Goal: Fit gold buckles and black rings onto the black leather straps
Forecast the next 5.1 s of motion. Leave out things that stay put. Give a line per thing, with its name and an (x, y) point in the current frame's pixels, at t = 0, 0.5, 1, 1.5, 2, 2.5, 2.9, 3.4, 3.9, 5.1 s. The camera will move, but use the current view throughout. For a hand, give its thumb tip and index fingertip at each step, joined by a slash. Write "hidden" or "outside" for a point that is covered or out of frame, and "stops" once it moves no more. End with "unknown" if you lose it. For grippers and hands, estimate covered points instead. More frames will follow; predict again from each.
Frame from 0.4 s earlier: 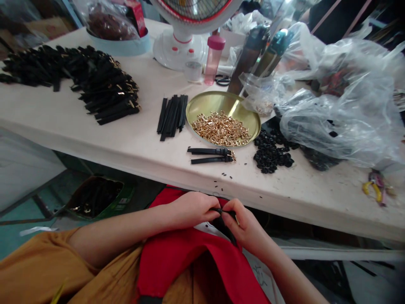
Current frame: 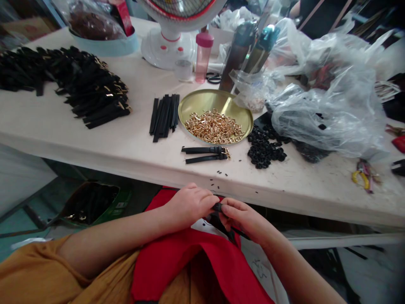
black leather strap: (218, 209) (213, 216) (213, 217) (211, 215) (213, 213) (212, 216) (213, 213) (212, 212) (209, 212) (210, 215)
left hand: (212, 210)/(215, 203) (206, 212)/(207, 217) (207, 215)/(202, 223) (203, 217)/(202, 221) (206, 218)/(205, 220) (208, 219)/(201, 223) (212, 218)/(206, 217) (204, 213)/(208, 208) (203, 218)/(200, 220) (203, 219)/(202, 221)
right hand: (222, 207)/(224, 215) (216, 217)/(217, 222) (218, 218)/(216, 224) (216, 215)/(214, 219) (215, 213)/(215, 217) (217, 218)/(216, 224) (218, 216)/(213, 217) (213, 212)/(217, 215) (213, 215)/(213, 218) (214, 217)/(212, 220)

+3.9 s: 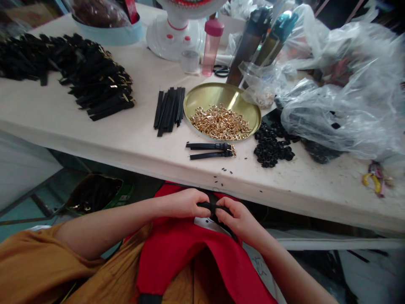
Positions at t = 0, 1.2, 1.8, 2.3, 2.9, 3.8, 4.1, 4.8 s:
black leather strap: (213, 209) (214, 212) (215, 214) (215, 214) (214, 217) (215, 219) (215, 216) (216, 210)
right hand: (217, 212)/(217, 215) (219, 214)/(216, 217) (220, 218)/(219, 220) (222, 216)/(220, 217) (218, 221)/(216, 220) (217, 215)/(217, 223) (220, 214)/(218, 222) (222, 208)/(220, 212)

